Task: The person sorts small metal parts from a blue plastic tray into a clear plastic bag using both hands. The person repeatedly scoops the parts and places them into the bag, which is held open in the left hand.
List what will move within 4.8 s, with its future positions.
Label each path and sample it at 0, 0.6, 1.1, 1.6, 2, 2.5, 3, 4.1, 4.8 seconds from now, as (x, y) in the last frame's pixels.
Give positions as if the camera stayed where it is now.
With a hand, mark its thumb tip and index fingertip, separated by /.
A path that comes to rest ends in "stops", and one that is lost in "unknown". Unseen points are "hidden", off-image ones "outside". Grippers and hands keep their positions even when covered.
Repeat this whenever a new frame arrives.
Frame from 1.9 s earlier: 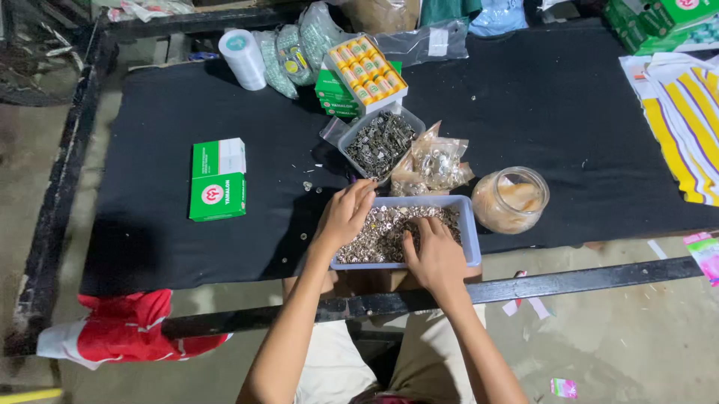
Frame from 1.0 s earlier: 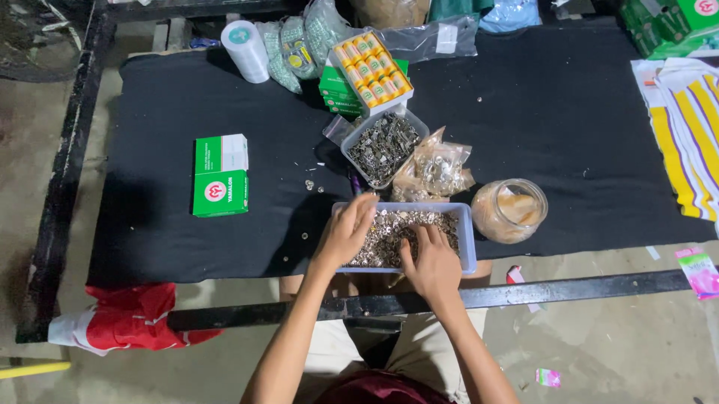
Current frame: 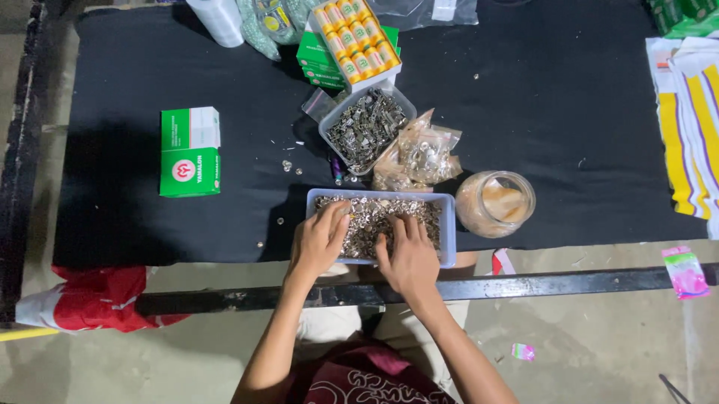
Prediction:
small clear plastic bag: hidden hidden hidden (331, 215) (325, 221) (330, 222) (319, 231) hidden (279, 258)
left hand: (348, 216)/(348, 201) (346, 217)/(346, 203) (340, 215)/(345, 206) (340, 217)/(341, 204) (333, 214)/(339, 208) (347, 223)/(339, 206) (321, 226)/(331, 209) (297, 258)/(303, 254) (277, 269)/(289, 245)
right hand: (380, 238)/(390, 221) (377, 238)/(386, 220) (376, 237)/(382, 220) (375, 236)/(390, 218) (377, 237)/(393, 218) (379, 238)/(397, 223) (382, 233)/(408, 220) (401, 216)/(403, 222) (359, 231)/(358, 220)

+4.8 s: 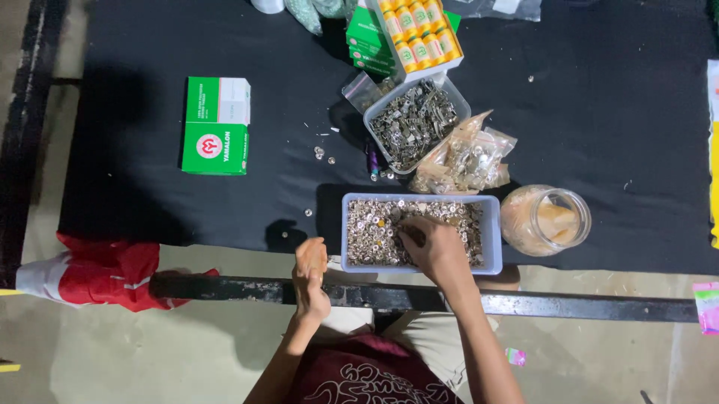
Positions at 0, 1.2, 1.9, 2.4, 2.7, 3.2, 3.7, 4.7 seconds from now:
small clear plastic bag: (313, 258) (376, 229) (366, 216) (382, 231) (380, 238) (366, 226) (372, 224) (377, 239)
left hand: (312, 271)/(322, 244) (390, 226)/(393, 221) (365, 226)/(377, 202) (389, 226)/(400, 218) (395, 236)/(399, 221) (358, 221)/(376, 207) (376, 225)/(385, 208) (385, 237)/(395, 221)
right hand: (400, 238)/(399, 225) (423, 226)/(415, 214) (394, 242)/(389, 225) (408, 226)/(408, 221) (401, 235)/(399, 231) (387, 238)/(381, 230) (391, 233)/(388, 227) (395, 239)/(387, 232)

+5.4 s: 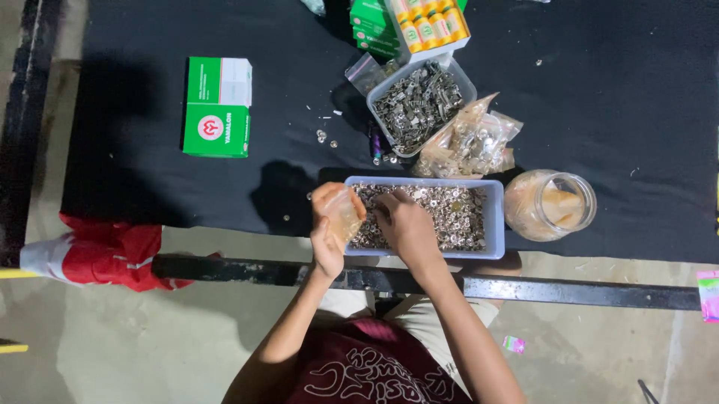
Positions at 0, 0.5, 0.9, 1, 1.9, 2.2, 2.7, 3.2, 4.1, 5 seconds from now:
small clear plastic bag: (343, 215) (385, 216) (396, 209) (396, 208) (391, 206) (394, 208) (393, 201) (393, 209) (395, 203) (397, 202)
left hand: (319, 217)/(341, 183) (399, 225)/(392, 197) (393, 219)/(400, 215) (394, 218)/(401, 215) (389, 209)/(393, 207) (384, 206)/(396, 200) (393, 205)/(391, 193) (399, 213)/(396, 203) (397, 210)/(392, 199) (399, 206)/(401, 197)
right hand: (376, 214)/(377, 203) (417, 209)/(420, 204) (410, 216)/(411, 215) (413, 216)/(414, 214) (426, 205)/(425, 193) (422, 216)/(439, 196) (410, 212)/(422, 191) (423, 205)/(420, 194) (426, 210)/(427, 197) (420, 209)/(422, 200)

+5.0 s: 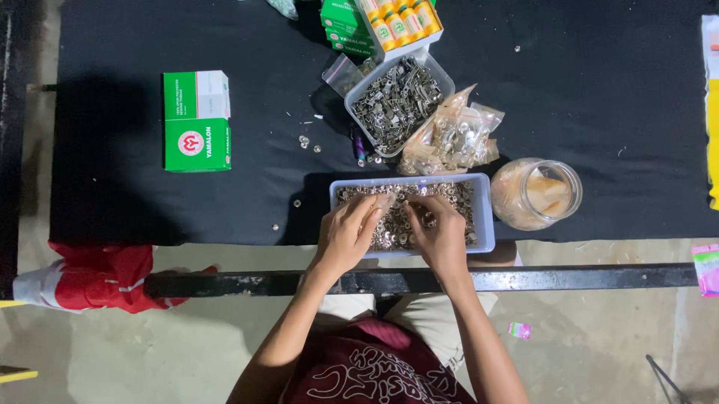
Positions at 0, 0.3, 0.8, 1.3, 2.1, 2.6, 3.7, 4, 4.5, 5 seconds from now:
small clear plastic bag: (380, 205) (375, 217) (375, 227) (375, 227) (377, 222) (378, 225) hidden hidden (374, 210) (377, 219)
left hand: (381, 209)/(384, 200) (400, 232)/(390, 191) (388, 229)/(393, 215) (388, 226)/(394, 212) (393, 227)/(391, 205) (392, 231)/(394, 212) (383, 208)/(387, 196) (385, 210)/(392, 200) (377, 207)/(386, 192) (387, 218)/(389, 199)
right hand: (405, 209)/(406, 200) (400, 215)/(394, 206) (396, 225)/(386, 220) (400, 226)/(388, 216) (407, 218)/(404, 212) (402, 222)/(398, 217) (406, 211)/(413, 191) (385, 242)/(408, 195) (398, 228)/(399, 208) (401, 230)/(398, 204)

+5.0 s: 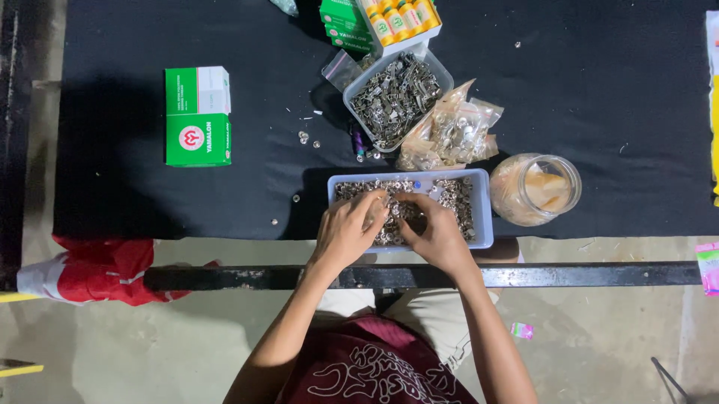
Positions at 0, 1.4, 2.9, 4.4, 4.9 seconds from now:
left hand: (384, 212)/(386, 193) (372, 211)/(382, 185) (375, 207)/(387, 195) (379, 216)/(387, 210) (380, 214)/(388, 212)

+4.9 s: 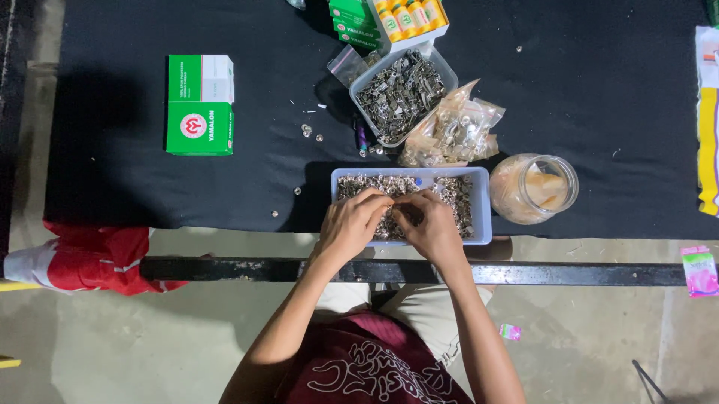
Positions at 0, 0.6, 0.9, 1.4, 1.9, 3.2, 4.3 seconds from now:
left hand: (384, 207)/(392, 205) (386, 208)/(391, 202) (389, 209)/(391, 200) (392, 209)/(391, 204) (392, 213)/(390, 200) (375, 203)/(391, 189) (348, 187)/(336, 157)
right hand: (392, 213)/(392, 204) (400, 212)/(396, 202) (399, 207)/(405, 190) (392, 213)/(405, 189) (394, 218)/(402, 197) (415, 199)/(409, 192) (416, 208)/(414, 195)

